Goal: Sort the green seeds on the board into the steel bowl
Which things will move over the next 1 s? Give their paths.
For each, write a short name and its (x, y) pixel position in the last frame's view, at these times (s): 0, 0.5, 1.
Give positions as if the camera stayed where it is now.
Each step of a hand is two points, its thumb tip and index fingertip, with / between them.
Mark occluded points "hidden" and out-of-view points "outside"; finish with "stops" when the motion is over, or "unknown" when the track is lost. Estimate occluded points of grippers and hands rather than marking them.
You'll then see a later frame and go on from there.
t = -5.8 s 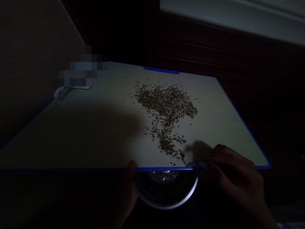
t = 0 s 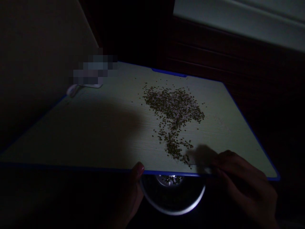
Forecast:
left hand: (141, 161)/(141, 149) (135, 167)/(139, 156) (142, 160)/(147, 153)

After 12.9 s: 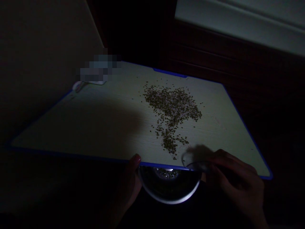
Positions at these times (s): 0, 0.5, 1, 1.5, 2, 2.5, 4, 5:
metal spoon: (198, 162) (197, 160) (194, 147) (192, 148) (190, 155) (189, 155) (194, 147) (193, 152)
left hand: (140, 153)/(147, 151) (139, 153)/(147, 144) (140, 153)/(144, 151) (143, 153)/(151, 148) (142, 153)/(149, 143) (141, 152)/(150, 145) (142, 153)/(149, 141) (141, 153)/(149, 142)
right hand: (211, 170)/(208, 165) (208, 167)/(204, 163) (203, 153)/(199, 148) (201, 158)/(196, 150) (200, 162)/(195, 154) (201, 164)/(193, 155) (203, 156)/(199, 151) (204, 159)/(199, 154)

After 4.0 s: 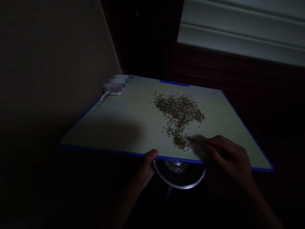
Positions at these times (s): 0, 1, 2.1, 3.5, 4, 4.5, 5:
metal spoon: (199, 142) (199, 145) (195, 149) (194, 154) (194, 148) (196, 145) (198, 146)
left hand: (155, 150)/(159, 141) (155, 150)/(160, 141) (154, 150)/(160, 142) (156, 150)/(161, 149) (154, 151)/(163, 148) (155, 150)/(161, 147) (154, 151)/(162, 146)
right hand: (207, 149)/(203, 145) (208, 151)/(204, 147) (206, 154)/(200, 148) (206, 158)/(200, 153) (205, 155)/(200, 149) (206, 152)/(200, 146) (208, 152)/(204, 149)

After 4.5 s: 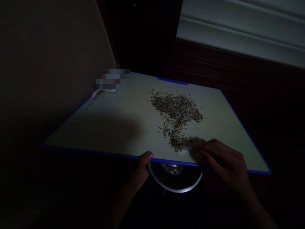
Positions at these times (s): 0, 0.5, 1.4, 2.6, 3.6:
metal spoon: (193, 147) (196, 148) (193, 150) (193, 143) (198, 157)
left hand: (150, 151)/(158, 147) (150, 152)/(158, 146) (150, 152)/(158, 151) (151, 152)/(159, 148) (151, 152)/(155, 158)
right hand: (204, 155)/(198, 148) (206, 155)/(202, 151) (204, 158)/(198, 151) (204, 154)/(197, 145) (209, 159)/(207, 158)

